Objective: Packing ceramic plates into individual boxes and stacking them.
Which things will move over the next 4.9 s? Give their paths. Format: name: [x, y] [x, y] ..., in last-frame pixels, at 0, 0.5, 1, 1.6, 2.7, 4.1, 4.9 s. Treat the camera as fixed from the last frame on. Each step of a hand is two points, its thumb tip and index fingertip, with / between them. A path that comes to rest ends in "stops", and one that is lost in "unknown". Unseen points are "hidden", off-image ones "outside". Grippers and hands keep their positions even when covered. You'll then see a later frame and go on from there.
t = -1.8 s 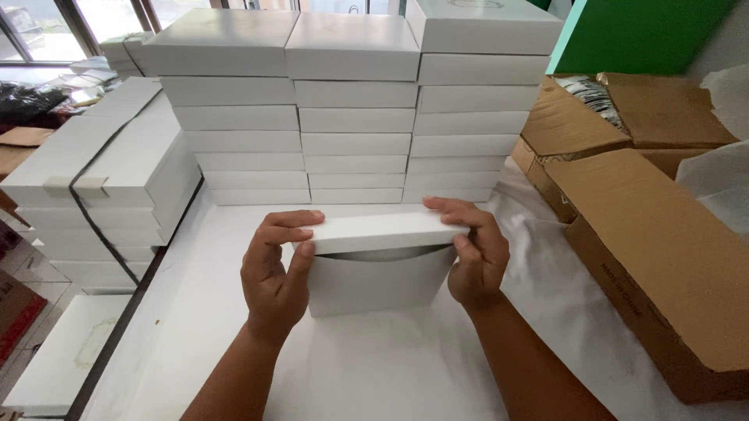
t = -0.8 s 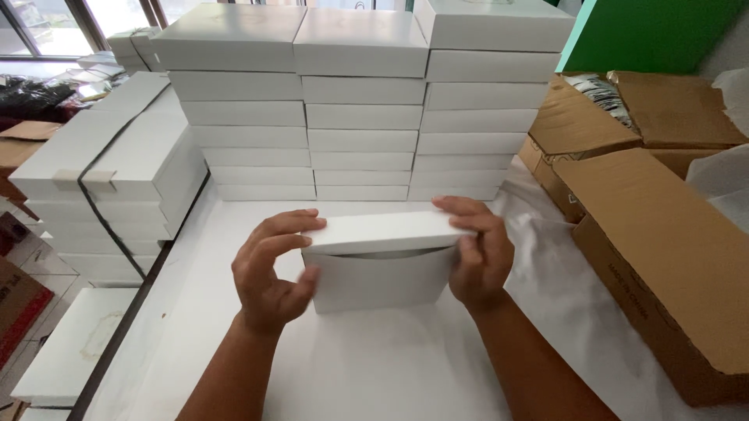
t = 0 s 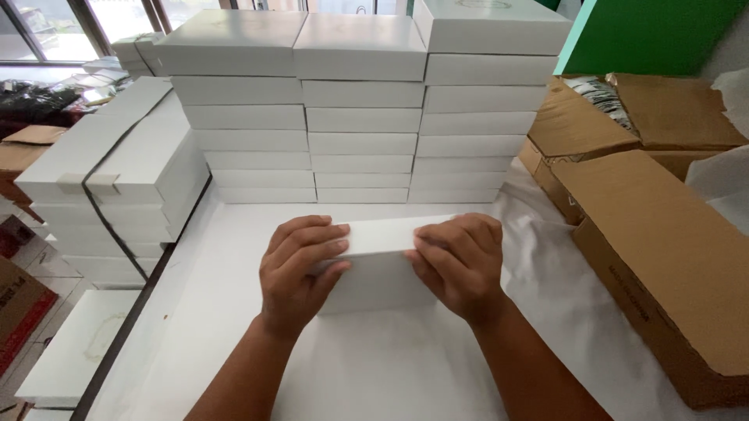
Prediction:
white gift box with gold emblem: [382, 262] [373, 258] [386, 267] [387, 362] [302, 1] [367, 24] [335, 37]
left hand: [353, 263]/[349, 246] [350, 257]/[348, 257] [327, 256]/[324, 259] outside [234, 8]/[230, 16] [369, 46]/[327, 9] [386, 317]/[387, 268]
right hand: [408, 252]/[415, 244] [365, 253]/[359, 256] [467, 282]/[476, 246] [452, 393]/[444, 344] [401, 271]/[384, 261] [391, 299]/[381, 288] [394, 297]/[387, 286]

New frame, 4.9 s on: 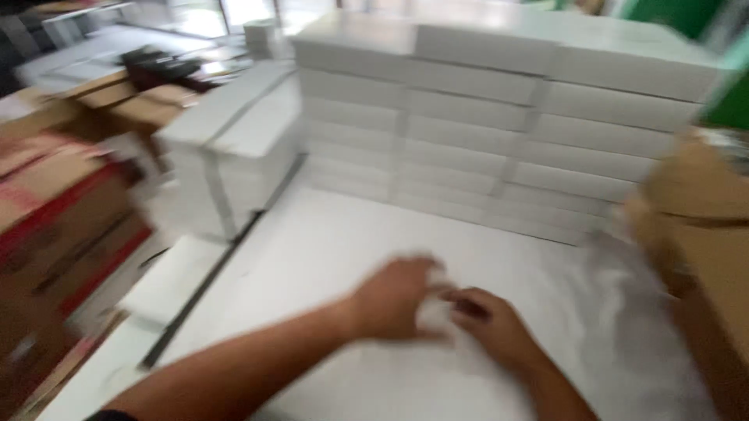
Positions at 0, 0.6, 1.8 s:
white gift box with gold emblem: [178, 281] [178, 281] [219, 176]
left hand: [444, 333]/[454, 285] [154, 265]/[145, 259] [135, 170]/[133, 169]
right hand: [451, 314]/[445, 301] [466, 310]/[458, 299] [454, 310]/[445, 299]

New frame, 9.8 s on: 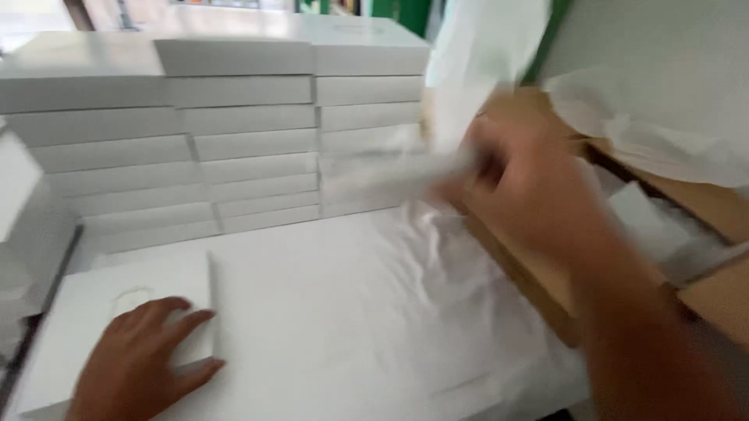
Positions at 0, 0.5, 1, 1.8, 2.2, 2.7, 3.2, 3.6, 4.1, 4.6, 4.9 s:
blue floral ceramic plate: [398, 171] [321, 311] [326, 342] [317, 337] [317, 337] [324, 344] [329, 346] [330, 342] [329, 334] [400, 216] [408, 230]
blue floral ceramic plate: [398, 182] [321, 320] hidden hidden hidden hidden hidden hidden hidden [323, 336] [323, 336]
thin white foam sheet: [380, 161] [314, 308] [323, 337] [406, 350] [590, 185] hidden hidden hidden hidden hidden hidden
left hand: [219, 365]/[208, 316] [220, 368]/[196, 307] [255, 380]/[258, 338] [373, 419]/[376, 332] [286, 343]/[296, 317] [281, 328]/[272, 304] [264, 324]/[251, 340] [269, 327]/[253, 335] [262, 323]/[276, 291] [291, 364]/[307, 356] [275, 318]/[259, 279]
right hand: [428, 195]/[470, 184] [345, 359]/[354, 343] [352, 397]/[351, 381] [439, 304]/[435, 295] [591, 178]/[602, 190] [440, 251]/[463, 256] [362, 298]/[382, 302] [363, 283]/[374, 293] [361, 281]/[361, 305] [438, 218]/[432, 223] [442, 228]/[440, 234]

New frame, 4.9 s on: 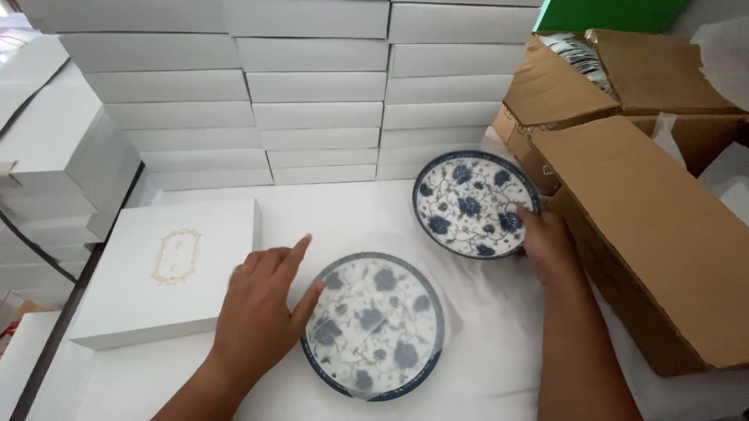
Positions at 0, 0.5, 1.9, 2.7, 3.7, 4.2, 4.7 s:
blue floral ceramic plate: [474, 205] [464, 222] stops
thin white foam sheet: [376, 322] [376, 322] [368, 281] [377, 328] [381, 322] [378, 324] [375, 323]
left hand: [321, 286]/[308, 241] [307, 276]/[300, 287] [312, 311]/[311, 319] [325, 398]/[287, 382] [376, 397]/[343, 274] [364, 394]/[329, 265] [358, 405]/[323, 263]
right hand: [519, 209]/[514, 216] [505, 227]/[502, 231] [424, 271]/[418, 271] [455, 398]/[457, 366] [413, 237]/[425, 241] [401, 288]/[403, 255] [399, 386]/[407, 274]

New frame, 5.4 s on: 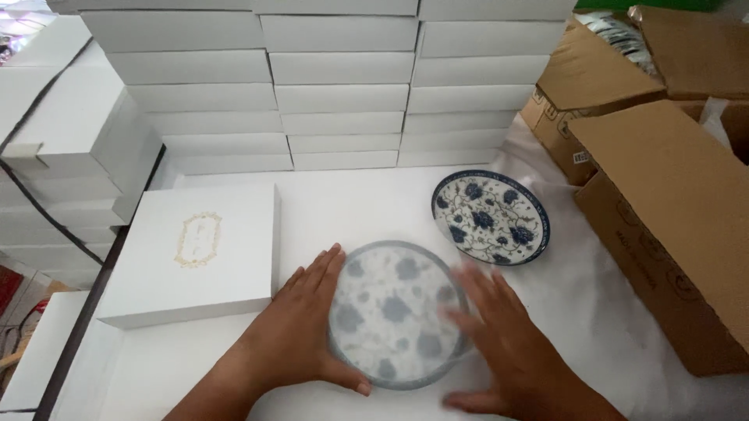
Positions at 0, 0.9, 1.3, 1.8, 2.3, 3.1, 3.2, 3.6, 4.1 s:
blue floral ceramic plate: [490, 216] [491, 218] [504, 192] [401, 286] [396, 304] [395, 313] [395, 313] [401, 304] [492, 219]
blue floral ceramic plate: [397, 313] [397, 313] [397, 313] [397, 313] [397, 313] [397, 313] [392, 323] [401, 315] [493, 227]
left hand: [368, 400]/[340, 254] [370, 401]/[342, 253] [371, 400]/[343, 253] [368, 401]/[359, 251] [287, 300]/[295, 222] [333, 286]/[325, 249] [334, 290]/[326, 240] [344, 295]/[346, 250] [296, 256]/[294, 225]
right hand: [437, 402]/[448, 316] [527, 231]/[545, 228] [545, 223]/[542, 214] [464, 287]/[457, 263] [457, 299]/[446, 278] [456, 275]/[472, 262] [456, 279]/[462, 289] [457, 287]/[442, 282] [538, 239]/[525, 225]

